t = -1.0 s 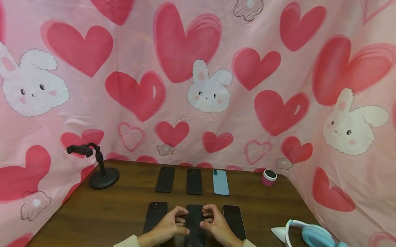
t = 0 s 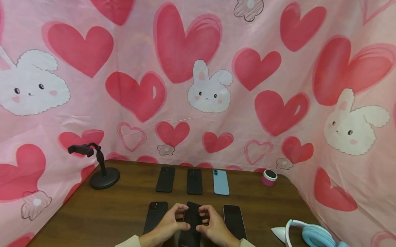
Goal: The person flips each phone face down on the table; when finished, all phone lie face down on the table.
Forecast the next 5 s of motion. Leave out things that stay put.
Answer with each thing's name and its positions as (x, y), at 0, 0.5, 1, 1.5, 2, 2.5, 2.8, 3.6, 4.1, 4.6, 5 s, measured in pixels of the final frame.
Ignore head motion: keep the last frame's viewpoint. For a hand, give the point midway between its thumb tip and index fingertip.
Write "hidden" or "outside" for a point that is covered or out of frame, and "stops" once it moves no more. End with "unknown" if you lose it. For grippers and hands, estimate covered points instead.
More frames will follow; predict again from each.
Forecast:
left hand: (188, 219) (189, 210) (194, 214) (194, 217) (194, 217) (195, 220) (194, 221) (191, 219) (190, 218) (192, 216) (205, 216)
right hand: (197, 221) (193, 220) (194, 219) (194, 219) (195, 218) (199, 215) (204, 216) (203, 222) (203, 221) (204, 216) (213, 212)

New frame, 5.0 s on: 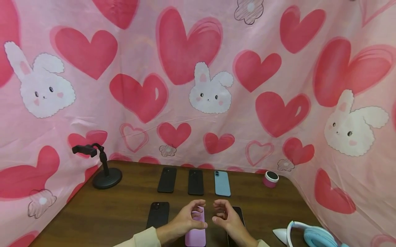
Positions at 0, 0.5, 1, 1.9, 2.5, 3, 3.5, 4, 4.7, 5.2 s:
white smartphone: (236, 225) (236, 225) (235, 224) (231, 224) (229, 224) (225, 223) (226, 220) (227, 222) (226, 222) hidden
left hand: (206, 216) (223, 219) (229, 226) (225, 223) (225, 221) (225, 215) (226, 213) (227, 219) (227, 219) unknown
right hand: (213, 212) (230, 209) (236, 212) (235, 214) (234, 215) (230, 216) stops

